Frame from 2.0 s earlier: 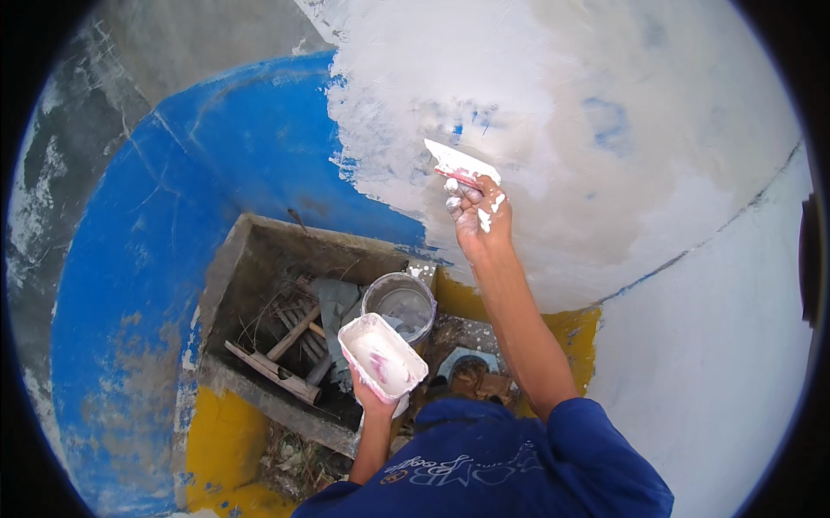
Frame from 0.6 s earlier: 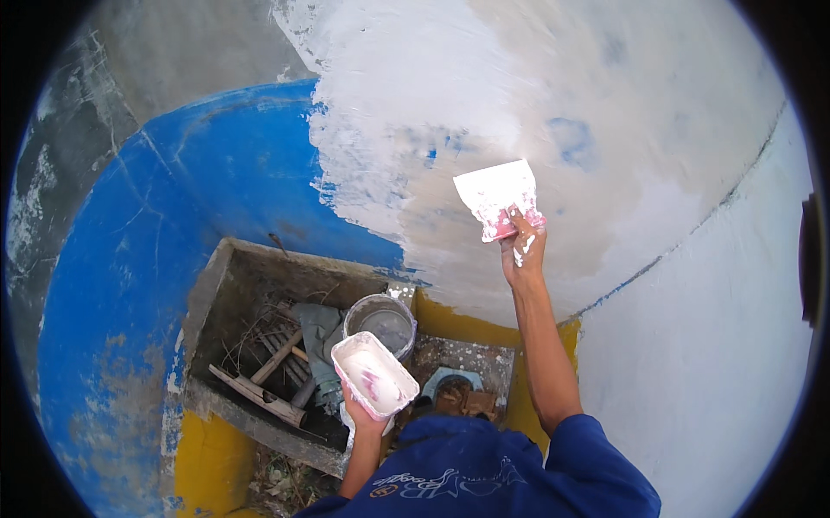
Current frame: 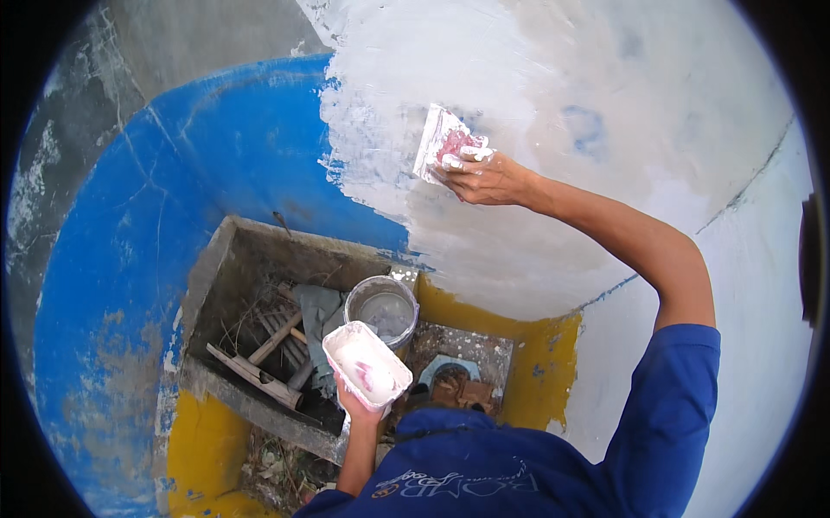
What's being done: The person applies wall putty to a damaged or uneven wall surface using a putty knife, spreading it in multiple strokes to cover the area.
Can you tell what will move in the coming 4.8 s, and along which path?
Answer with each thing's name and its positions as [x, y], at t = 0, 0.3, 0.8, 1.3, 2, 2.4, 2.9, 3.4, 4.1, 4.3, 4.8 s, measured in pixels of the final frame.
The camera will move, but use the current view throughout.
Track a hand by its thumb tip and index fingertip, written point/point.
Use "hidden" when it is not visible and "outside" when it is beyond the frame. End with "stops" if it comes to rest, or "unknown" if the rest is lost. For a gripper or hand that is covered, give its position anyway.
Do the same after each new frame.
putty knife with red handle: [447, 145] [472, 141] [479, 112] [470, 122] [433, 227] [432, 214] [439, 205] [443, 193] [447, 183] [448, 173] [455, 141]
right hand: [461, 182]/[450, 178] [488, 179]/[486, 176] [474, 133]/[454, 109] [457, 151]/[447, 127] [447, 228]/[439, 225] [428, 213]/[428, 212] [433, 205]/[435, 201] [433, 196]/[435, 194] [438, 181]/[441, 182] [439, 172]/[441, 174] [446, 139]/[450, 147]

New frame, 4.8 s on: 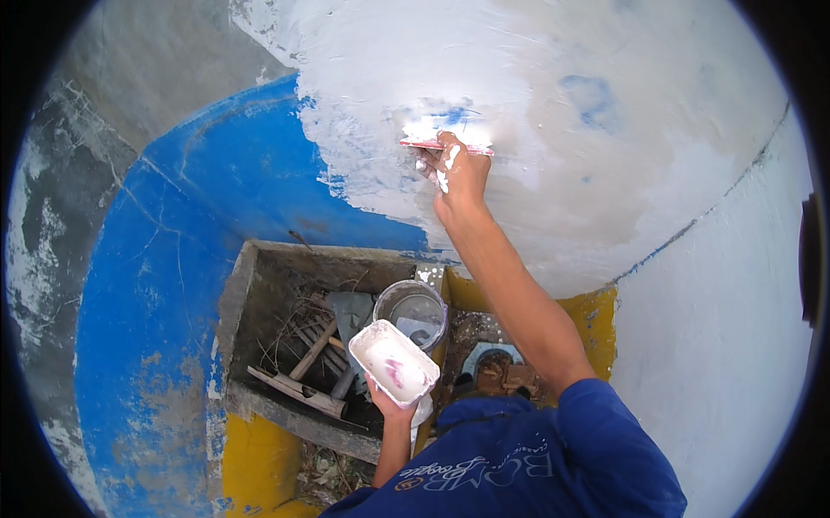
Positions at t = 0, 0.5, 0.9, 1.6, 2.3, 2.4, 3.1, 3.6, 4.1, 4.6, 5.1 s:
putty knife with red handle: [447, 137] [483, 242] [460, 313] [458, 326] [474, 311] [476, 304] [458, 306] [480, 216] [464, 133] [502, 140] [455, 144]
pink rectangular putty tub: [394, 363] [411, 355] [431, 327] [449, 326] [451, 317] [448, 314] [442, 314] [436, 318] [420, 329] stops
left hand: [370, 371]/[386, 350] [378, 364]/[395, 344] [391, 334]/[417, 308] [407, 326]/[434, 306] [411, 321]/[435, 301] [409, 316]/[431, 295] [401, 309]/[428, 291] [398, 318]/[423, 300] [384, 332]/[406, 311] stops
right hand: [437, 137]/[443, 144] [495, 255]/[492, 242] [465, 327]/[458, 308] [462, 327]/[460, 321] [483, 306]/[475, 301] [495, 299]/[485, 293] [466, 298]/[462, 297] [491, 231]/[487, 210] [468, 163]/[444, 147] [507, 184]/[484, 149] [455, 179]/[433, 159]

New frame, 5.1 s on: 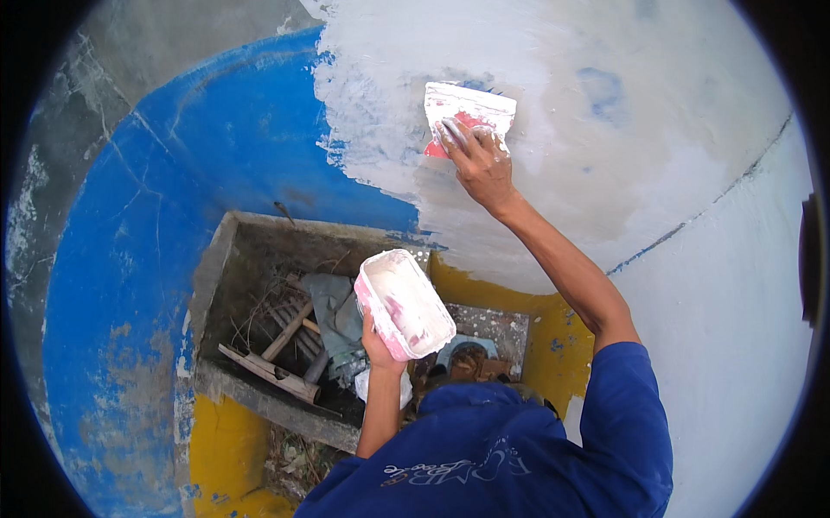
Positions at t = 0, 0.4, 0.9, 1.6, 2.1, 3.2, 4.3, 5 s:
putty knife with red handle: [467, 119] [460, 171] [471, 145] [483, 89] [450, 150] [463, 113] [485, 123] [498, 144]
right hand: [462, 154]/[443, 131] [466, 203]/[439, 184] [472, 179]/[450, 154] [483, 132]/[455, 102] [448, 186]/[428, 169] [455, 149]/[436, 124] [481, 159]/[457, 134] [497, 176]/[475, 153]

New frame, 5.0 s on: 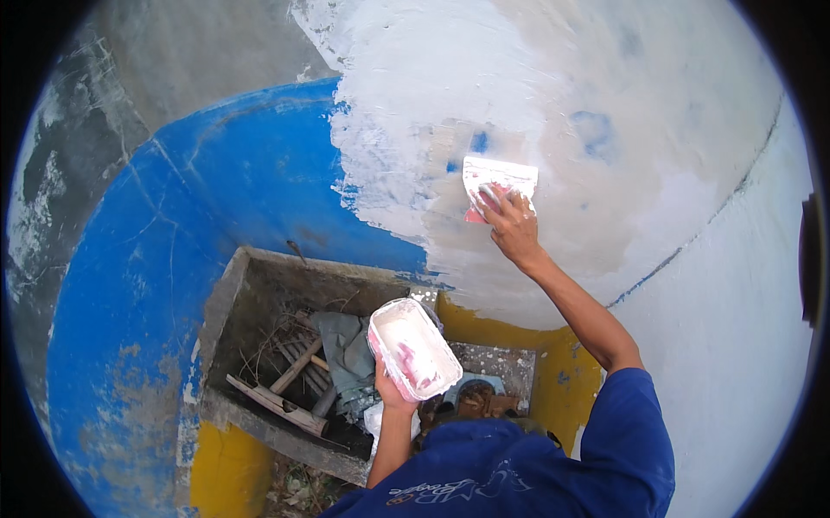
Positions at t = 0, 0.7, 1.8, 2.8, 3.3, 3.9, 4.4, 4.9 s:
putty knife with red handle: [498, 188] [455, 182] [434, 194] [476, 194] [454, 154] [443, 223] [450, 148] [498, 158]
right hand: [498, 218]/[477, 198] [455, 211]/[433, 189] [434, 214]/[413, 195] [475, 217]/[454, 195] [455, 188]/[434, 160] [443, 242]/[425, 221] [447, 179]/[427, 153] [492, 193]/[473, 166]

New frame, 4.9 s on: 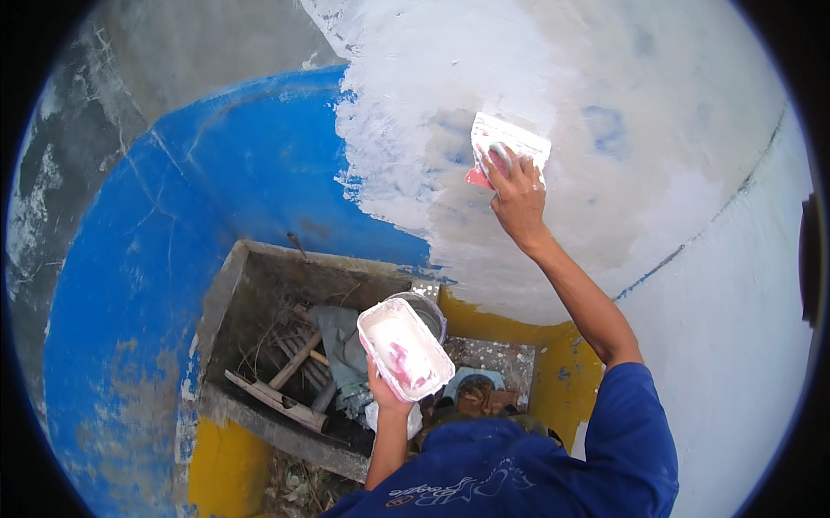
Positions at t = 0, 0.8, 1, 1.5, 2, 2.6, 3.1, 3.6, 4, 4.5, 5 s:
putty knife with red handle: [507, 152] [496, 196] [539, 122] [505, 125] [481, 159] [525, 137] [500, 114] [449, 207] [463, 220] [502, 189] [466, 181]
right hand: [499, 187]/[481, 159] [498, 224]/[477, 199] [529, 169]/[510, 135] [501, 171]/[480, 134] [469, 198]/[454, 173] [518, 177]/[499, 142] [504, 160]/[474, 117] [454, 226]/[433, 206] [465, 237]/[446, 219] [500, 216]/[483, 189] [461, 208]/[444, 184]

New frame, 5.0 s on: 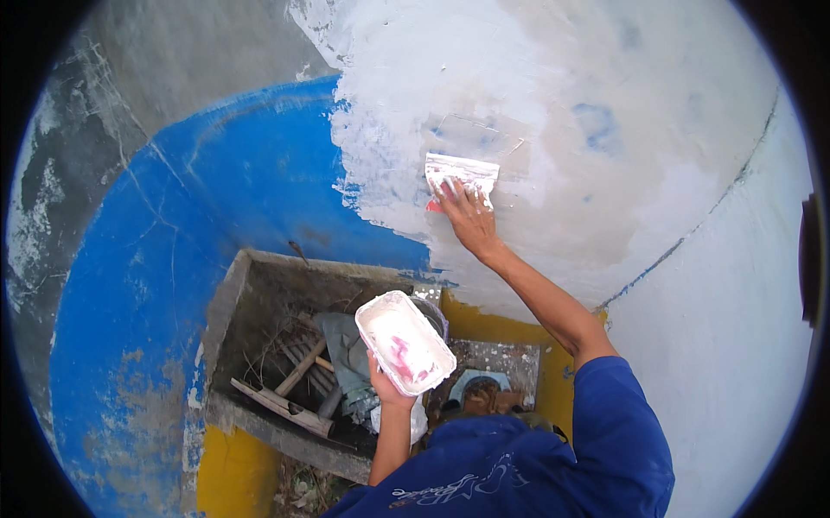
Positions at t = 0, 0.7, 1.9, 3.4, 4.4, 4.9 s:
putty knife with red handle: [459, 183] [478, 224] [475, 187] [435, 227] [491, 182] [474, 232]
pink rectangular putty tub: [405, 343] [405, 342] [398, 345] [390, 347] stops
left hand: [368, 352]/[390, 331] [368, 351]/[391, 331] [363, 354]/[386, 332] [355, 357]/[378, 334] stops
right hand: [456, 209]/[438, 186] [480, 245]/[462, 222] [478, 218]/[458, 189] [437, 248]/[422, 224] [485, 212]/[471, 184] [478, 251]/[461, 230]

